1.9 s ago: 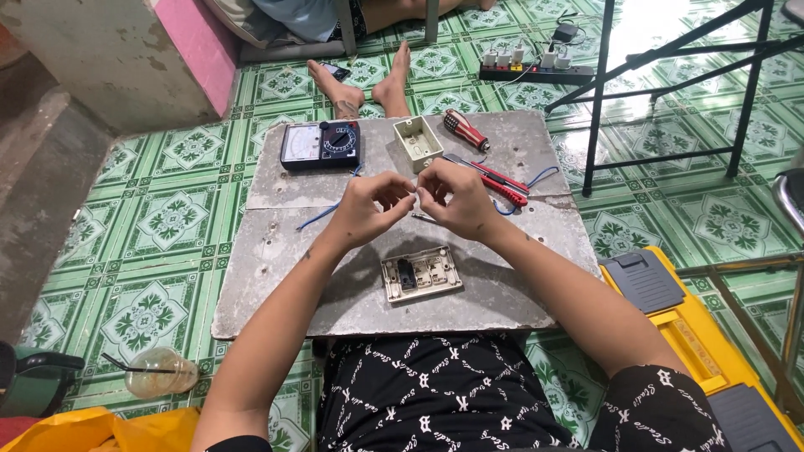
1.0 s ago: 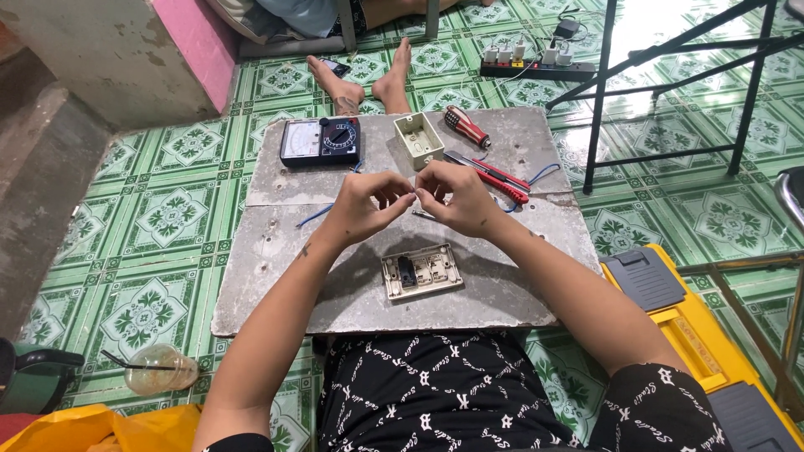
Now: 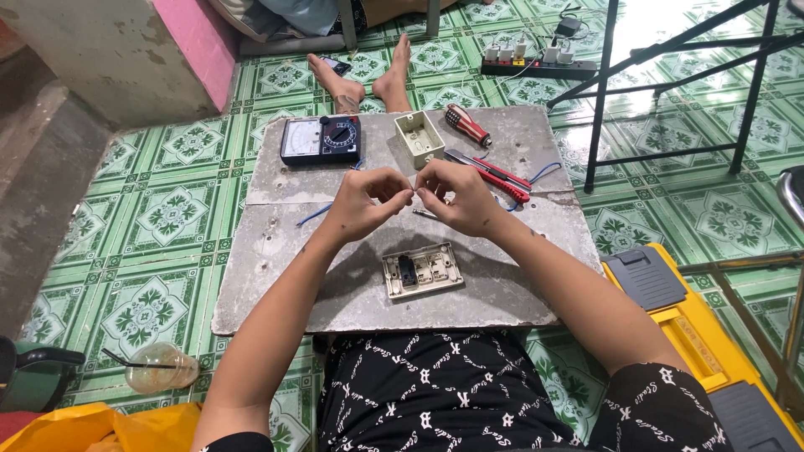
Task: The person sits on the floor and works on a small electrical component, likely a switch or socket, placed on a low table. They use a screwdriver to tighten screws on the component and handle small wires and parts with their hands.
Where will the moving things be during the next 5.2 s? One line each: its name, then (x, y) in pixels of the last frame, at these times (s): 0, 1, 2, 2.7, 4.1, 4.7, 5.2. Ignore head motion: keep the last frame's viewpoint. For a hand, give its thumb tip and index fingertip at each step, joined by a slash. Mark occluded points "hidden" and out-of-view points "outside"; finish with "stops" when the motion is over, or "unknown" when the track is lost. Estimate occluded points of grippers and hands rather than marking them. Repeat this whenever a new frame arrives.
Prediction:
left hand: (410, 195)/(414, 191) (410, 196)/(415, 191) (410, 193)/(410, 187) (411, 191)/(417, 186) (408, 190)/(406, 202) (402, 254)/(412, 231) (402, 295)/(406, 246)
right hand: (419, 189)/(417, 187) (417, 190)/(416, 188) (417, 185)/(417, 183) (419, 190)/(417, 189) (417, 266)/(416, 269) (427, 285)/(426, 280) (423, 282)/(423, 279)

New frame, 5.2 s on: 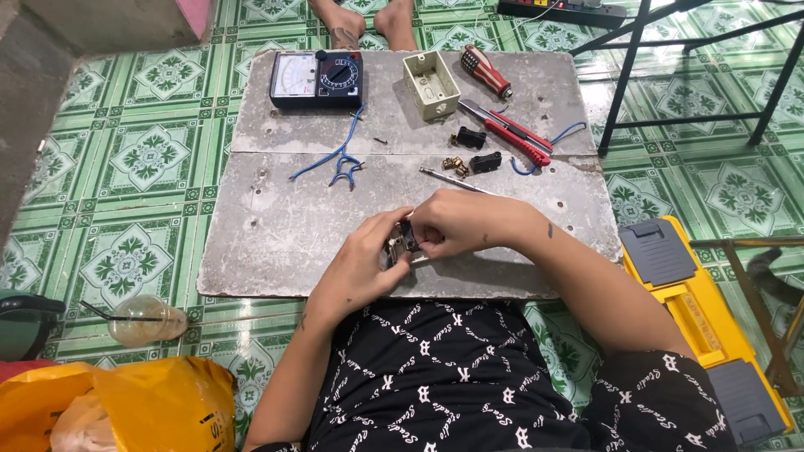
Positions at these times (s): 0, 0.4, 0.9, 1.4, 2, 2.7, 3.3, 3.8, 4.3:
right hand: (428, 247)/(428, 243) (427, 246)/(429, 242) (429, 246)/(431, 243) (427, 248)/(431, 244) (422, 247)/(424, 248) (426, 247)/(424, 247) (424, 247)/(427, 244) (434, 259)/(425, 259) (435, 265)/(430, 263)

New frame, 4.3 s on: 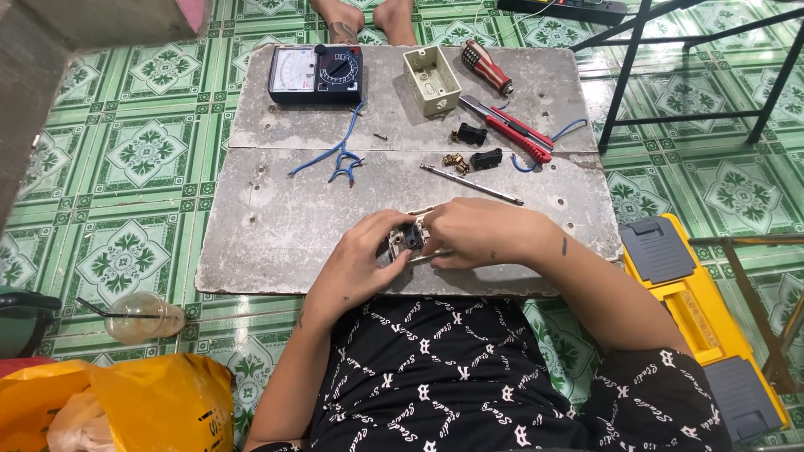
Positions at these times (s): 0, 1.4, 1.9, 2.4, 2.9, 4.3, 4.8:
right hand: (436, 262)/(430, 261) (435, 257)/(432, 261) (446, 254)/(442, 259) (452, 249)/(443, 254) (451, 255)/(446, 255) (453, 254)/(444, 256) (458, 252)/(451, 249)

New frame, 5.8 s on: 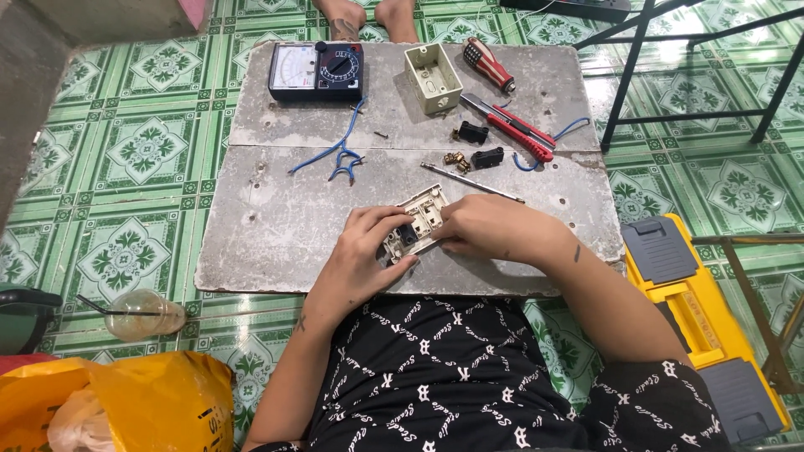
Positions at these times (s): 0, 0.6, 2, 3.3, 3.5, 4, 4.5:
right hand: (445, 248)/(447, 247) (448, 244)/(444, 241) (452, 240)/(447, 237) (452, 247)/(450, 245) (449, 252)/(443, 248) (449, 255)/(429, 244) (446, 258)/(426, 246)

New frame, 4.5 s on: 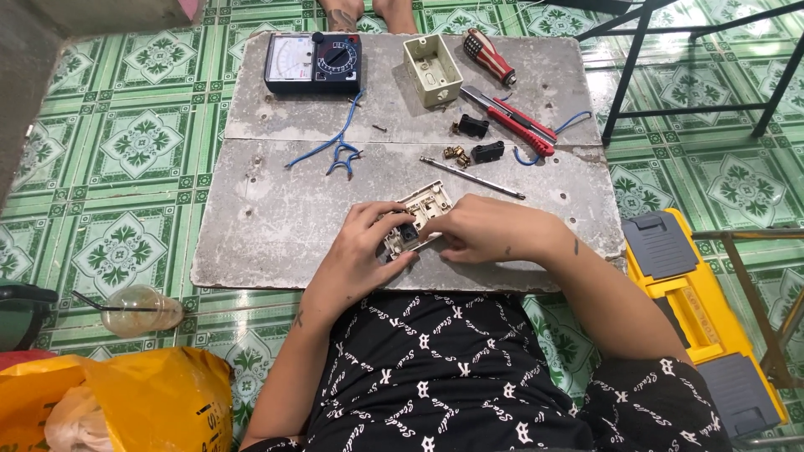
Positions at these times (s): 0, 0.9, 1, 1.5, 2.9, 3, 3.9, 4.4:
right hand: (445, 254)/(424, 241) (442, 251)/(425, 243) (446, 245)/(430, 237) (442, 259)/(422, 247) (435, 257)/(422, 252) (439, 251)/(424, 247) (458, 230)/(456, 233) (462, 228)/(461, 231)

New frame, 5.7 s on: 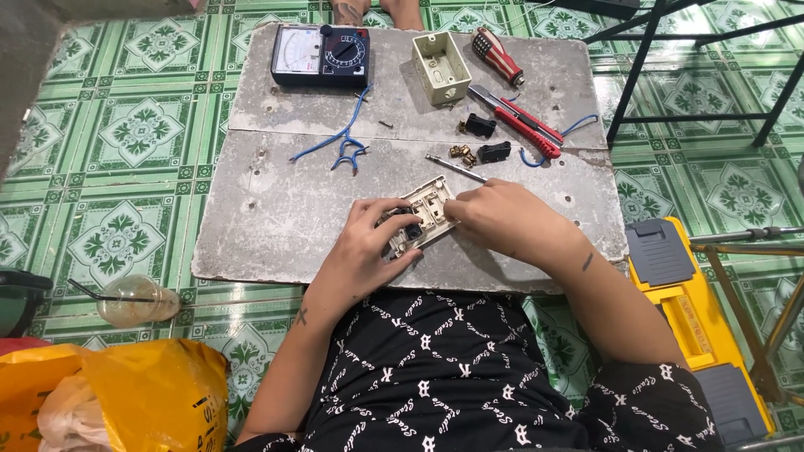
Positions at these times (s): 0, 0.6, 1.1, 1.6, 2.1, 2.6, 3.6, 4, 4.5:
cream socket faceplate with black module: (420, 217) (420, 217) (421, 216) (421, 216) (423, 217) (416, 210) (428, 226) stops
right hand: (467, 222)/(460, 222) (469, 219)/(464, 227) (464, 221)/(462, 218) (463, 227)/(460, 213) (458, 202)/(465, 200) (478, 180)/(470, 183) (481, 187)/(480, 180) (483, 196)/(479, 182) (469, 187)/(454, 174)

